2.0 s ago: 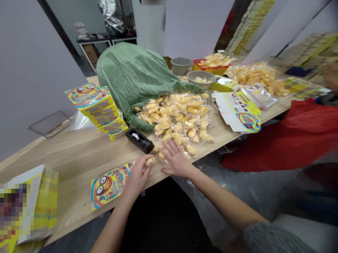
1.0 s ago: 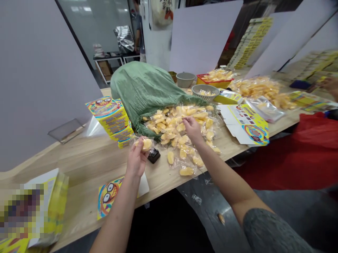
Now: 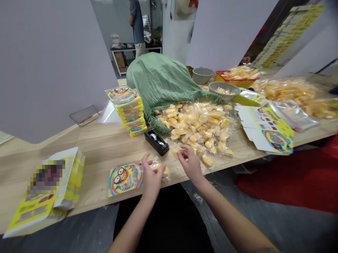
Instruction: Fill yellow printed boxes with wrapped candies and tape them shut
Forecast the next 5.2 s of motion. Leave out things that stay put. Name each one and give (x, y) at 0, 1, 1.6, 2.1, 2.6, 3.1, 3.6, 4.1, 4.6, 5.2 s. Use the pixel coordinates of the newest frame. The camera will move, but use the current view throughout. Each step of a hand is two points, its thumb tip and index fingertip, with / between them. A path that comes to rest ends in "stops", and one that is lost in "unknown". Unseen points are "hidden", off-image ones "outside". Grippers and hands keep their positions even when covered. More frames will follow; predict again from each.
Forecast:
bunch of wrapped yellow candies: (160, 169) (147, 174) hidden hidden hidden hidden hidden hidden hidden hidden
wrapped yellow candy: (194, 168) (194, 168) (194, 168) (184, 175) (172, 169) (165, 171) (163, 175) (166, 173) (160, 174) (151, 177)
wrapped yellow candy: hidden (177, 150) (177, 150) (177, 150) (175, 149) (169, 160) (160, 166) (164, 159) (154, 163) (144, 168)
left hand: (162, 162)/(147, 154) (143, 188)/(140, 165) (143, 183)/(140, 163) (180, 176)/(187, 172) (171, 175)/(169, 158) (162, 164)/(167, 161) (160, 174)/(162, 172) (158, 191)/(154, 171) (144, 185)/(138, 164) (142, 189)/(138, 164)
right hand: (178, 153)/(177, 148) (148, 177)/(145, 166) (160, 166)/(151, 165) (190, 155)/(185, 149) (179, 154)/(175, 151) (187, 158)/(182, 149) (166, 169)/(160, 162) (169, 174)/(163, 162) (161, 177)/(155, 167) (153, 177)/(149, 167)

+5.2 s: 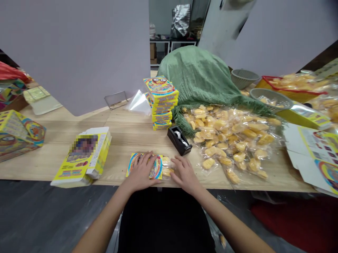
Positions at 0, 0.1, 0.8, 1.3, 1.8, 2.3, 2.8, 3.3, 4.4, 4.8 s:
yellow printed candy box: (145, 166) (145, 165) (149, 172) (171, 176) (170, 181) (172, 178) (173, 178) (176, 184) (158, 153) (159, 153)
left hand: (159, 181)/(158, 156) (158, 181)/(158, 156) (155, 165)/(157, 148) (163, 159)/(162, 149) (166, 165)/(162, 156) (171, 165)/(161, 152) (167, 164)/(162, 149) (166, 163)/(171, 157) (153, 157)/(152, 152) (153, 155)/(159, 149)
right hand: (171, 173)/(168, 162) (173, 172)/(171, 163) (162, 164)/(158, 159) (189, 152)/(178, 146) (189, 164)/(179, 154) (180, 164)/(174, 153) (181, 159)/(175, 154) (186, 170)/(181, 153) (192, 142)/(188, 147) (182, 151)/(178, 146)

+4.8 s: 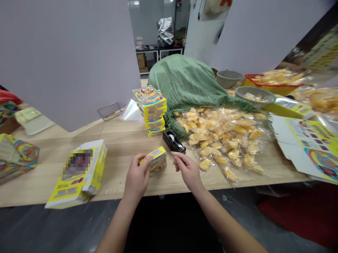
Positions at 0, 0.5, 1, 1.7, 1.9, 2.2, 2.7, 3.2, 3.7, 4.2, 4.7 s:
yellow printed candy box: (154, 162) (154, 163) (155, 162) (146, 93) (150, 93) stops
yellow printed candy box: (75, 172) (75, 172) (75, 172) (70, 179) (66, 170) (141, 177) (153, 198) (163, 188) (167, 211) (161, 202) (157, 210)
left hand: (148, 165)/(153, 158) (150, 169)/(154, 162) (148, 168)/(147, 157) (89, 177)/(90, 163) (89, 182)/(87, 163) (143, 179)/(132, 164) (149, 230)/(163, 187) (157, 179)/(134, 158) (157, 184)/(154, 176) (160, 179)/(150, 165) (158, 182)/(153, 161)
right hand: (176, 158)/(172, 153) (157, 160)/(161, 146) (161, 162)/(167, 147) (157, 86)/(165, 88) (159, 102)/(164, 100) (156, 162)/(156, 150) (149, 204)/(161, 189) (173, 171)/(175, 154) (179, 170)/(175, 165) (170, 172)/(162, 165) (170, 176)/(157, 169)

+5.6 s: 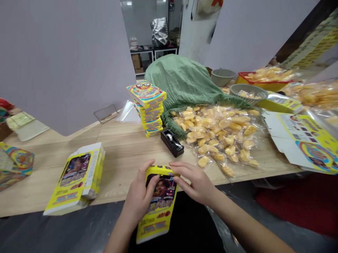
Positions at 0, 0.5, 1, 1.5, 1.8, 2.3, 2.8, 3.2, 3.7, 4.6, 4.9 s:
yellow printed candy box: (158, 203) (150, 167) (150, 164) (158, 160) (159, 163) (153, 161) (142, 175) stops
wrapped yellow candy: (203, 162) (203, 162) (203, 162) (203, 162) (203, 162) (203, 162) (203, 162) (194, 163) (177, 167) stops
wrapped yellow candy: hidden hidden hidden hidden hidden (228, 170) (229, 166) (246, 172) (222, 171) (186, 178) (180, 178)
left hand: (155, 177)/(154, 163) (147, 170)/(145, 164) (144, 165)/(146, 158) (152, 168)/(156, 162) (154, 172)/(160, 162) (128, 166)/(127, 155) (179, 172)/(179, 170) (188, 166)/(190, 164) (200, 163)/(204, 164) (184, 189)/(189, 186) (160, 186)/(159, 171)
right hand: (176, 177)/(169, 171) (181, 141)/(181, 144) (182, 148)/(181, 153) (166, 159)/(169, 140) (164, 161)/(169, 143) (168, 165)/(168, 154) (219, 168)/(223, 163) (244, 171)/(238, 168) (225, 170)/(221, 168) (191, 167)/(188, 162) (174, 182)/(170, 166)

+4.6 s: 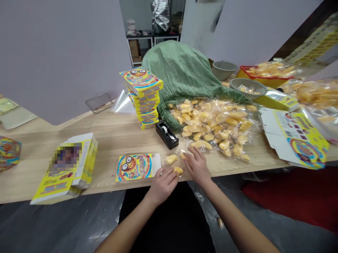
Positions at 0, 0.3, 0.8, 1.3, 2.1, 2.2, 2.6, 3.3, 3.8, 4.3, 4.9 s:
yellow printed candy box: (135, 167) (135, 166) (133, 165) (133, 164) (132, 163) (133, 164) (132, 165) (132, 165) (133, 165) (132, 165) (146, 161)
wrapped yellow candy: (171, 160) (170, 161) (161, 160) (152, 158) hidden hidden hidden hidden hidden hidden hidden
wrapped yellow candy: (178, 170) (173, 170) (162, 169) (152, 168) hidden hidden hidden hidden hidden hidden hidden
wrapped yellow candy: (184, 156) (185, 154) (185, 154) (185, 154) (185, 154) (185, 154) (185, 153) (177, 165) (165, 167) (153, 169) hidden
wrapped yellow candy: hidden hidden (195, 145) (195, 145) (195, 145) (195, 145) (195, 146) (177, 155) (155, 156) (151, 161) hidden
left hand: (176, 181)/(182, 178) (153, 177)/(152, 163) (144, 176)/(142, 156) (144, 176)/(141, 156) (143, 175)/(141, 155) (145, 175)/(143, 155) (191, 173)/(192, 157) (176, 176)/(179, 167) (149, 175)/(145, 154) (147, 177)/(145, 153) (142, 157)/(136, 138)
right hand: (185, 159)/(182, 154) (167, 173)/(164, 158) (151, 167)/(149, 156) (154, 163)/(150, 156) (143, 158)/(137, 160) (161, 157)/(155, 154) (199, 149)/(196, 144) (181, 161)/(180, 153) (156, 167)/(151, 158) (155, 161)/(150, 163) (168, 147)/(166, 135)

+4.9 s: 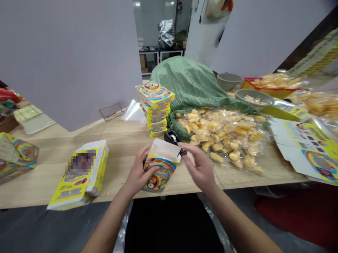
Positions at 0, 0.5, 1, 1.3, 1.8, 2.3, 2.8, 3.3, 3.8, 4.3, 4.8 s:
yellow printed candy box: (160, 169) (170, 188) (171, 187) (171, 187) (174, 191) (173, 191) (170, 172) (161, 173) (164, 160) stops
left hand: (156, 165)/(149, 146) (163, 169)/(158, 160) (167, 173)/(156, 159) (165, 172)/(157, 157) (168, 174)/(168, 159) (168, 174)/(166, 157) (160, 170)/(158, 162) (155, 177)/(157, 172) (158, 166)/(162, 160) (159, 165)/(162, 159) (159, 166)/(160, 162)
right hand: (182, 156)/(179, 144) (182, 169)/(171, 160) (175, 169)/(167, 162) (176, 167)/(168, 162) (179, 167)/(174, 164) (179, 167)/(177, 168) (178, 170)/(175, 155) (171, 177)/(167, 173) (185, 142)/(184, 146) (187, 150)/(187, 156) (168, 161)/(171, 147)

